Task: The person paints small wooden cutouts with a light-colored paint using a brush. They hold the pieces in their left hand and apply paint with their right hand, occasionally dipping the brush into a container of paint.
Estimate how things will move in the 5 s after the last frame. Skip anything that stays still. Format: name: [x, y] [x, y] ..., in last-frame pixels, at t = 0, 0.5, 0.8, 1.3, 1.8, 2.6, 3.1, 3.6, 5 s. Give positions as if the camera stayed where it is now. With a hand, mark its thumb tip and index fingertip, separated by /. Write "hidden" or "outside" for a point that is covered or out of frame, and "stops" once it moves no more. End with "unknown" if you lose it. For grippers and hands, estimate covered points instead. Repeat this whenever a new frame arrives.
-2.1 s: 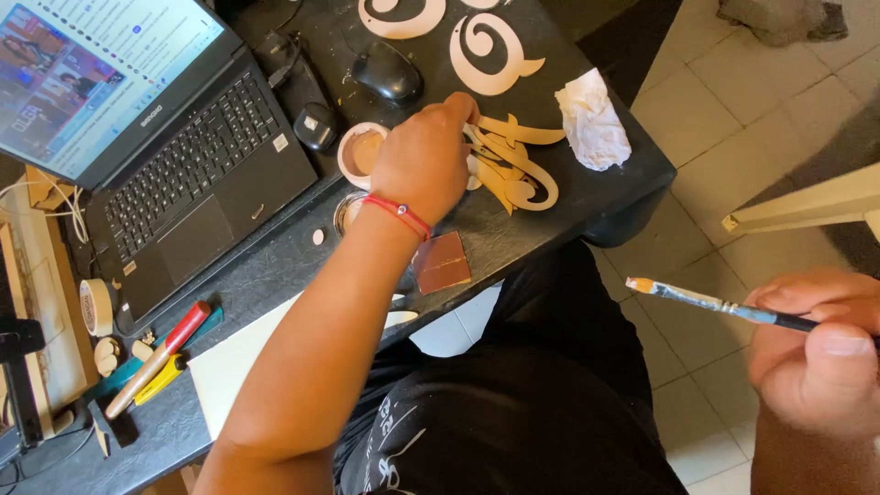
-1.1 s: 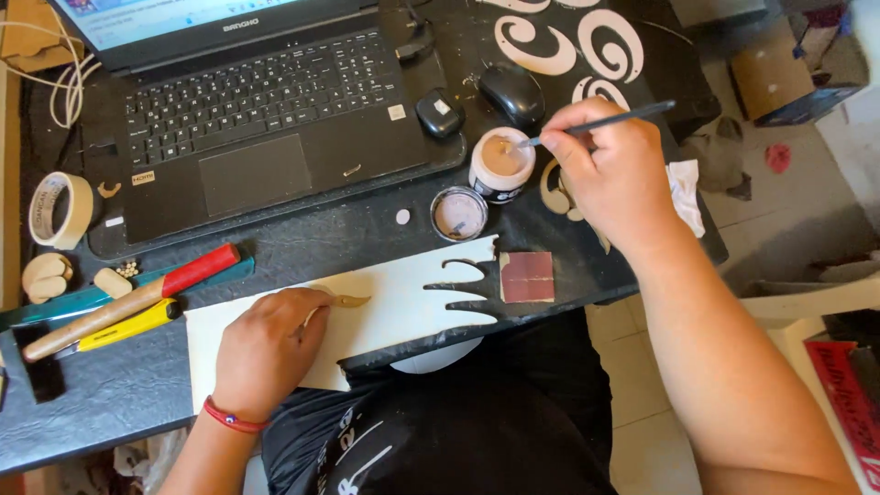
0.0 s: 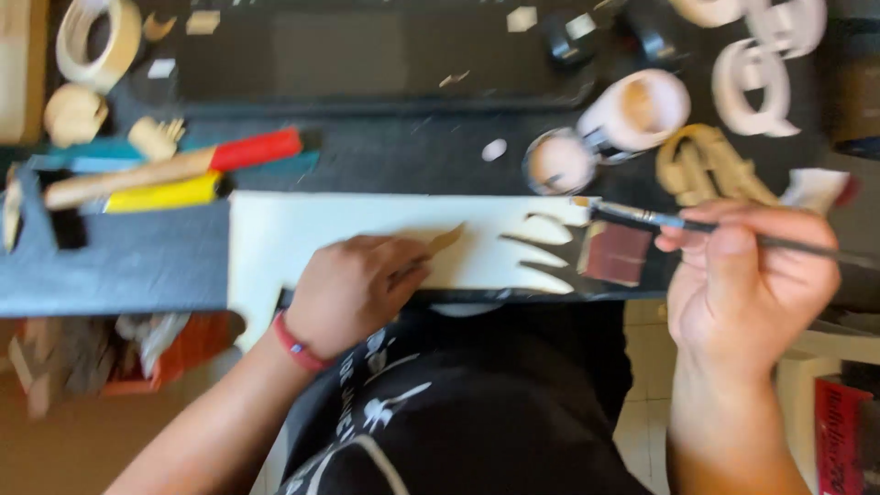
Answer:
black-handled paintbrush: [701, 227] [566, 265] [552, 258] [559, 261] [609, 296] [620, 464] [635, 427] [621, 449] [628, 438]
small curved wooden cutout: [440, 243] [436, 245] [436, 241] [441, 239] [446, 231] [463, 312] [466, 324] [459, 332] [459, 319]
left hand: [423, 269]/[425, 258] [419, 268]/[408, 262] [423, 248]/[411, 256] [425, 246]/[410, 254] [427, 251]/[424, 262] [451, 346]/[452, 332] [448, 357]/[452, 348] [444, 368]/[451, 355] [443, 349]/[449, 337]
right hand: [732, 232]/[740, 220] [532, 256]/[546, 251] [513, 245]/[530, 242] [521, 246]/[533, 242] [614, 316]/[653, 293] [619, 473]/outside [631, 438]/[713, 463] [614, 451]/[688, 471] [633, 473]/[698, 469]

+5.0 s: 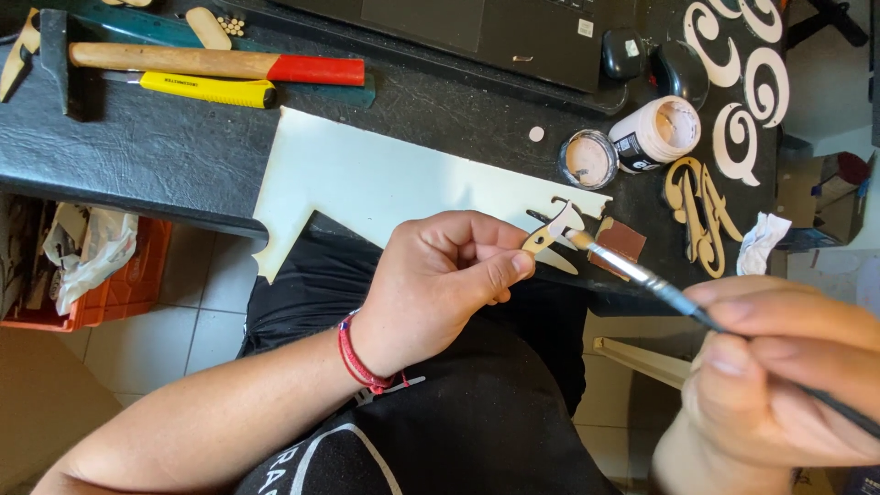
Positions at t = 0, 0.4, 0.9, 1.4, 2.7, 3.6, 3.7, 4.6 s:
black-handled paintbrush: [715, 325] [729, 311] [732, 289] [700, 320] [708, 283] [657, 263] [648, 265] [629, 274]
small curved wooden cutout: [547, 235] [545, 237] [544, 235] [538, 229] [536, 229] [574, 253] [567, 259] [537, 267]
left hand: [530, 258]/[527, 255] [530, 260]/[526, 257] [528, 260]/[526, 257] [524, 253]/[522, 250] [524, 253]/[519, 239] [536, 253]/[545, 205] [544, 270]/[554, 224] [543, 297]/[555, 263]
right hand: [724, 346]/[773, 347] [738, 334]/[772, 325] [737, 309]/[785, 304] [706, 340]/[762, 349] [706, 318]/[718, 304] [605, 272]/[640, 259] [602, 275]/[635, 266] [568, 286]/[607, 284]

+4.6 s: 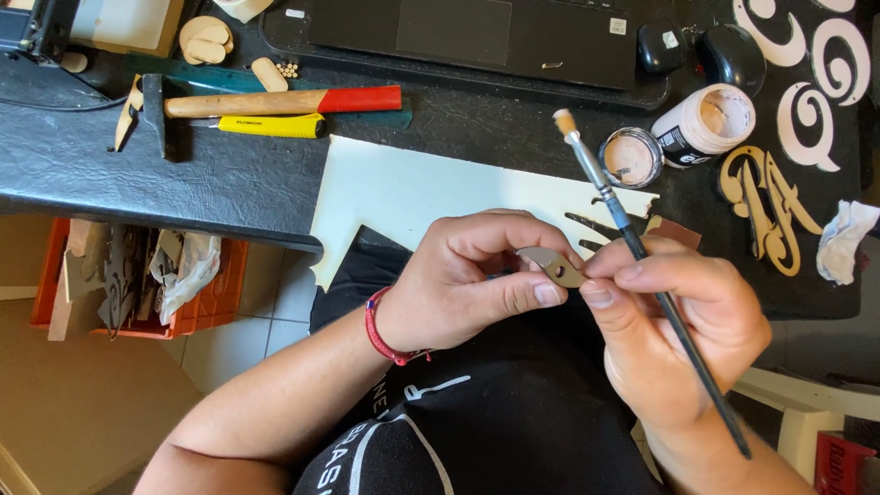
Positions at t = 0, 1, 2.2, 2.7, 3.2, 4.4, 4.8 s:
black-handled paintbrush: [649, 269] [720, 325] [716, 305] [732, 287] [714, 288] [709, 305] [700, 313]
small curved wooden cutout: [554, 265] [548, 203] [556, 201] [559, 205] [561, 205] [563, 206] [567, 212]
left hand: [557, 293]/[571, 261] [529, 241]/[548, 247] [535, 237]/[542, 263] [535, 237]/[541, 272] stops
right hand: [588, 283]/[627, 280] [738, 383]/[727, 318] [707, 316]/[732, 297] [733, 305]/[757, 278] [714, 305]/[740, 285] [704, 311]/[731, 300] [702, 320]/[727, 312]

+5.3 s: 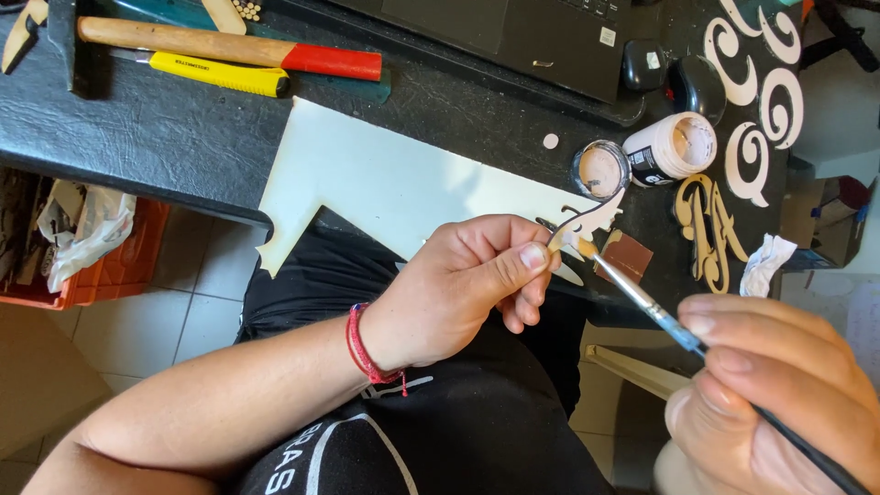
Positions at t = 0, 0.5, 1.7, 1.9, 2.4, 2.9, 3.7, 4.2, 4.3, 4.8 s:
black-handled paintbrush: [710, 357] [697, 355] [865, 343] [766, 368] [683, 369] [692, 368] [710, 366] [677, 362] [671, 340] [704, 339]
left hand: [545, 247]/[541, 286] [543, 251]/[541, 286] [543, 255]/[546, 286] [539, 242]/[542, 275] [542, 245]/[537, 280] [542, 247]/[536, 280] [537, 244]/[531, 276] stops
right hand: [711, 369]/[720, 358] [694, 363]/[702, 350] [856, 386]/[862, 340] [771, 400]/[780, 369] [673, 368]/[678, 343] [670, 362]/[674, 343] [685, 364]/[695, 351] [657, 353]/[661, 333] [653, 334]/[656, 319] [677, 325]/[685, 314]

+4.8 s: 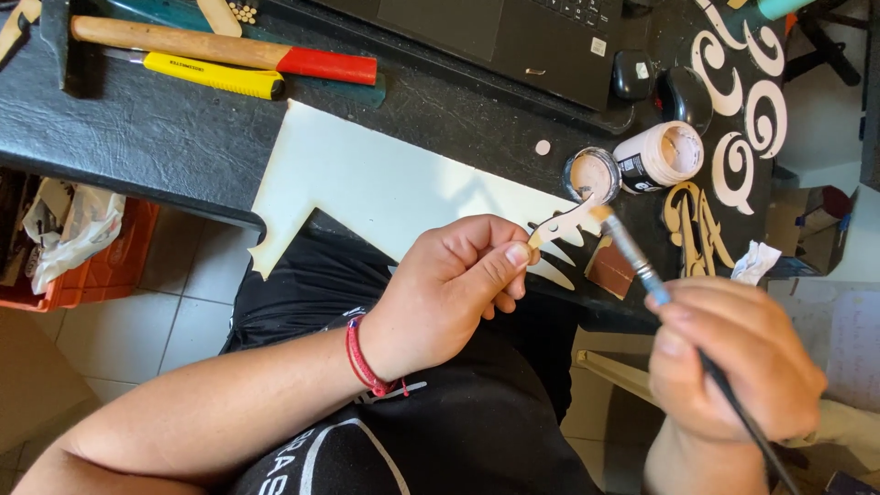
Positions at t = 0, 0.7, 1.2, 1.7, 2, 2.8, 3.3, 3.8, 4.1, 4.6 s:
black-handled paintbrush: [690, 341] [694, 350] [737, 327] [684, 347] [669, 329] [658, 326] [631, 297] [588, 264] [606, 271] [626, 284]
small curved wooden cutout: [561, 224] [554, 228] [542, 226] [487, 211] [468, 223] [481, 230] [494, 242] stops
left hand: [524, 247]/[523, 273] [519, 247]/[518, 275] [510, 240]/[502, 268] [472, 184]/[462, 189] [476, 175]/[462, 182] [482, 270]/[474, 221] [478, 272]/[477, 242] [486, 270]/[471, 240] [480, 259]/[470, 248] [478, 256]/[465, 252]
right hand: [664, 327]/[672, 316] [676, 346]/[679, 333] [726, 326]/[733, 302] [673, 342]/[673, 325] [657, 324]/[657, 308] [651, 327]/[648, 313] [605, 292]/[606, 292] [555, 265]/[569, 263] [571, 271]/[585, 271] [592, 283]/[600, 283]

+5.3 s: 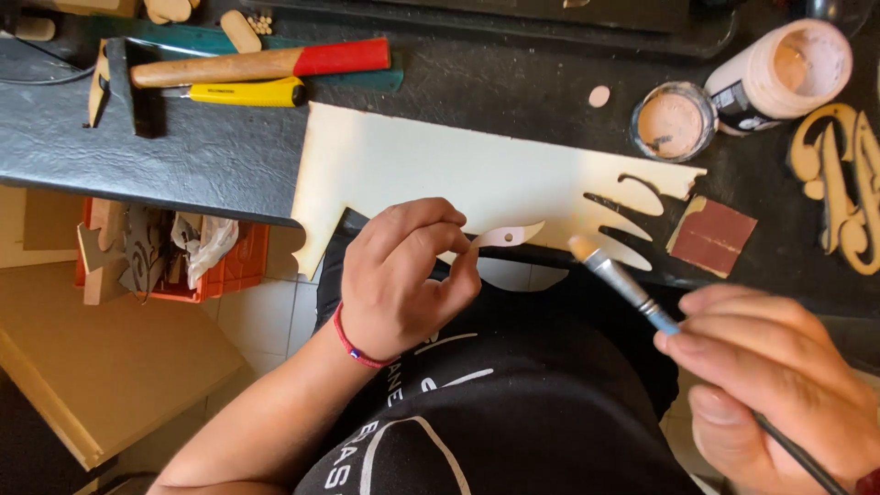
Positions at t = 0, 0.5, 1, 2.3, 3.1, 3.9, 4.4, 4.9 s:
black-handled paintbrush: [701, 357] [672, 350] [679, 337] [689, 337] [670, 350] [653, 349] [728, 329] [729, 348]
small curved wooden cutout: [506, 237] [485, 249] [468, 244] [455, 245] [453, 248] [461, 251] [469, 253] [473, 264]
left hand: [467, 237]/[461, 241] [446, 251]/[438, 250] [427, 248]/[422, 242] [418, 248]/[413, 242] [419, 251]/[414, 243] [426, 249]/[422, 250] [426, 250]/[429, 248] [436, 258]/[433, 255]
right hand: [708, 400]/[682, 337] [657, 348]/[657, 316] [668, 340]/[668, 312] [681, 346]/[678, 318] [647, 356]/[655, 326] [629, 347]/[636, 323] [710, 327]/[710, 301] [721, 335]/[724, 308]

